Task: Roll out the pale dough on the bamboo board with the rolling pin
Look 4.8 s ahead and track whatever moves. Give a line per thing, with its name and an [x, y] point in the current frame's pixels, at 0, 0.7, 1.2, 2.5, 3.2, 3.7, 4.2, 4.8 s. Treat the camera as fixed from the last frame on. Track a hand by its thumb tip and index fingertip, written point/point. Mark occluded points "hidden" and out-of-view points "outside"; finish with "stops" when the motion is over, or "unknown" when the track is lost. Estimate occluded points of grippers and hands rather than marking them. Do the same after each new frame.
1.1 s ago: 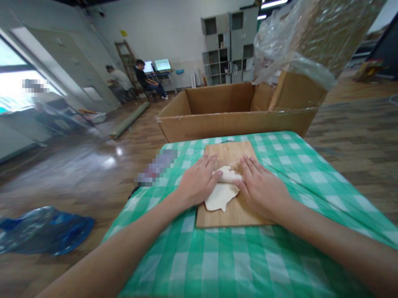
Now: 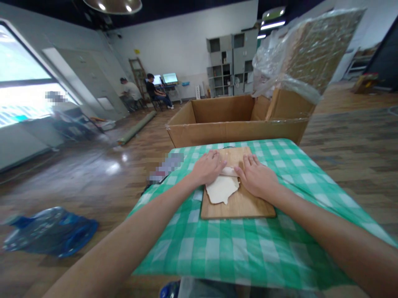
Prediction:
pale wooden rolling pin: [229, 171] [229, 176] [230, 175] [221, 194] [215, 204] [210, 206] [249, 159] [249, 142]
left hand: [224, 166]/[223, 163] [220, 170]/[222, 167] [222, 166]/[224, 164] [212, 219]/[208, 183] [199, 250]/[198, 204] [187, 238]/[193, 204] [190, 154]/[191, 156] [223, 191]/[215, 192]
right hand: [237, 170]/[242, 158] [237, 178]/[239, 170] [237, 178]/[242, 167] [228, 222]/[234, 189] [234, 241]/[227, 207] [243, 230]/[225, 210] [263, 172]/[261, 172] [249, 158]/[252, 160]

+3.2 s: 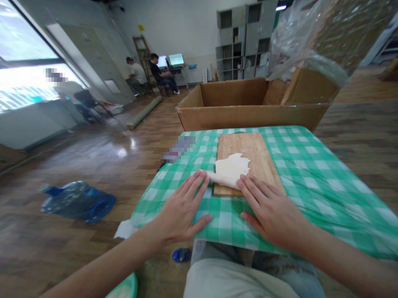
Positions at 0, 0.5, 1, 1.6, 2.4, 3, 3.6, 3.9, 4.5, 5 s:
pale wooden rolling pin: [226, 181] [222, 182] [261, 142] [262, 125] [263, 123] [267, 125] [267, 125] [266, 125] [243, 150] [237, 166]
flat pale dough: [231, 169] [231, 169] [231, 169] [231, 172] [242, 168] [241, 169] [242, 169] [242, 168] [238, 156] [238, 156]
left hand: [211, 218]/[211, 179] [201, 207]/[207, 179] [202, 135]/[203, 137] [233, 171]/[225, 172] [231, 169]/[236, 158] [235, 175]/[238, 156] [236, 171]/[239, 155] [235, 184]/[240, 163] [217, 149]/[217, 143] [225, 155]/[228, 151]
right hand: [243, 213]/[237, 184] [251, 205]/[235, 187] [275, 155]/[272, 155] [261, 141]/[263, 144] [267, 141]/[268, 140] [265, 141]/[268, 146] [264, 141]/[267, 147] [265, 142]/[269, 147] [255, 159]/[258, 160] [247, 173]/[246, 167]

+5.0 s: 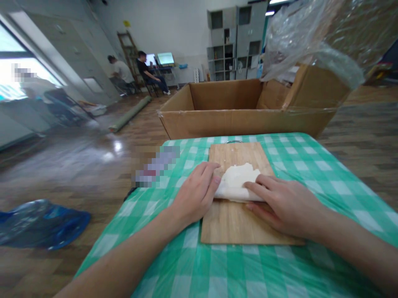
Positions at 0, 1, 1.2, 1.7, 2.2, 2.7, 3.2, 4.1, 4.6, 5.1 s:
pale wooden rolling pin: [235, 194] [235, 192] [235, 187] [233, 188] [232, 192] [230, 195] [237, 184] [233, 191] [233, 193] [234, 180]
left hand: [219, 179]/[222, 171] [227, 177]/[226, 167] [228, 171]/[228, 166] [221, 171]/[229, 165] [216, 176]/[225, 165] [215, 186]/[222, 170] [215, 174]/[218, 169] [213, 179]/[215, 165] [214, 184]/[218, 174] [214, 171]/[215, 170]
right hand: [249, 204]/[247, 192] [244, 204]/[241, 179] [248, 197]/[244, 179] [250, 206]/[240, 186] [251, 206]/[234, 187] [250, 210]/[231, 193] [248, 179]/[240, 165] [248, 192]/[241, 174] [247, 197]/[240, 175] [246, 177]/[238, 170]

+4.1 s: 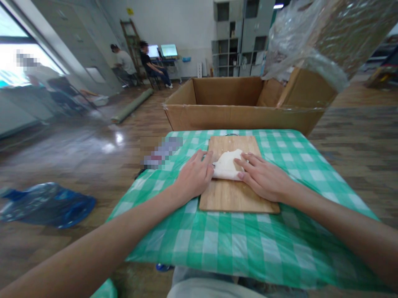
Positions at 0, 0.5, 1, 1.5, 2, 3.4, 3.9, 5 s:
pale wooden rolling pin: [228, 175] [227, 177] [229, 167] [224, 172] [224, 175] [237, 170] [236, 178] [236, 185]
left hand: [211, 164]/[214, 153] [212, 169]/[215, 161] [212, 159]/[213, 159] [213, 158]/[218, 147] [208, 166]/[209, 151] [232, 173]/[228, 158] [230, 180]/[232, 163] [235, 202]/[235, 173]
right hand: [239, 175]/[235, 161] [239, 179]/[234, 163] [239, 164]/[234, 159] [232, 177]/[234, 161] [238, 172]/[232, 160] [238, 155]/[235, 158] [241, 166]/[236, 155] [246, 183]/[240, 166]

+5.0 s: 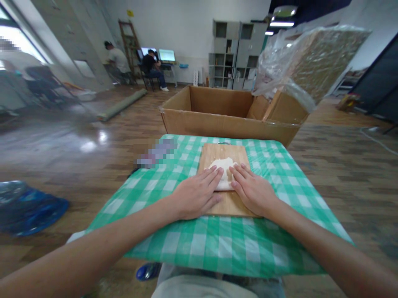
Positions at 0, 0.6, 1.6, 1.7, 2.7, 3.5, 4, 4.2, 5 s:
pale wooden rolling pin: [225, 186] [219, 177] [217, 180] [218, 178] [219, 179] [222, 169] [222, 167] [222, 168] [219, 176]
left hand: [222, 200]/[224, 175] [212, 163]/[215, 160] [210, 170]/[213, 158] [210, 166]/[212, 157] [214, 167]/[215, 158] [211, 158]/[210, 161] [208, 151]/[209, 150] [211, 154]/[211, 149] [212, 168]/[212, 158]
right hand: [233, 184]/[229, 170] [231, 171]/[228, 161] [227, 180]/[225, 164] [229, 174]/[226, 161] [231, 176]/[229, 163] [229, 159]/[226, 156] [229, 150]/[228, 147] [228, 153]/[229, 150] [228, 170]/[230, 158]

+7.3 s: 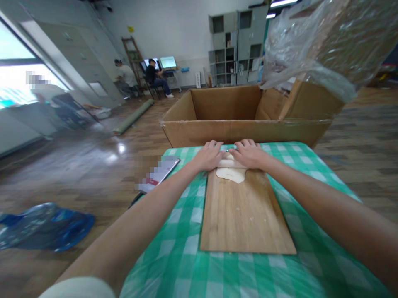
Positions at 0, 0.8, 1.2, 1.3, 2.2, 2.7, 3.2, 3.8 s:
pale wooden rolling pin: [229, 164] [228, 176] [239, 180] [237, 187] [221, 202] [226, 186] [233, 199] [239, 183]
flat pale dough: [231, 171] [231, 171] [231, 171] [231, 171] [241, 189] [239, 193] stops
left hand: [224, 152]/[224, 147] [218, 170]/[220, 161] [206, 151]/[206, 154] [214, 158]/[210, 160] [221, 170]/[216, 181] [223, 176]/[225, 171] [228, 192]/[226, 179] [230, 174]/[228, 170]
right hand: [231, 153]/[235, 148] [229, 183]/[232, 167] [233, 186]/[233, 180] [232, 194]/[234, 188] [229, 208]/[229, 202] [227, 183]/[225, 173] [239, 203]/[236, 181] [247, 173]/[243, 166]

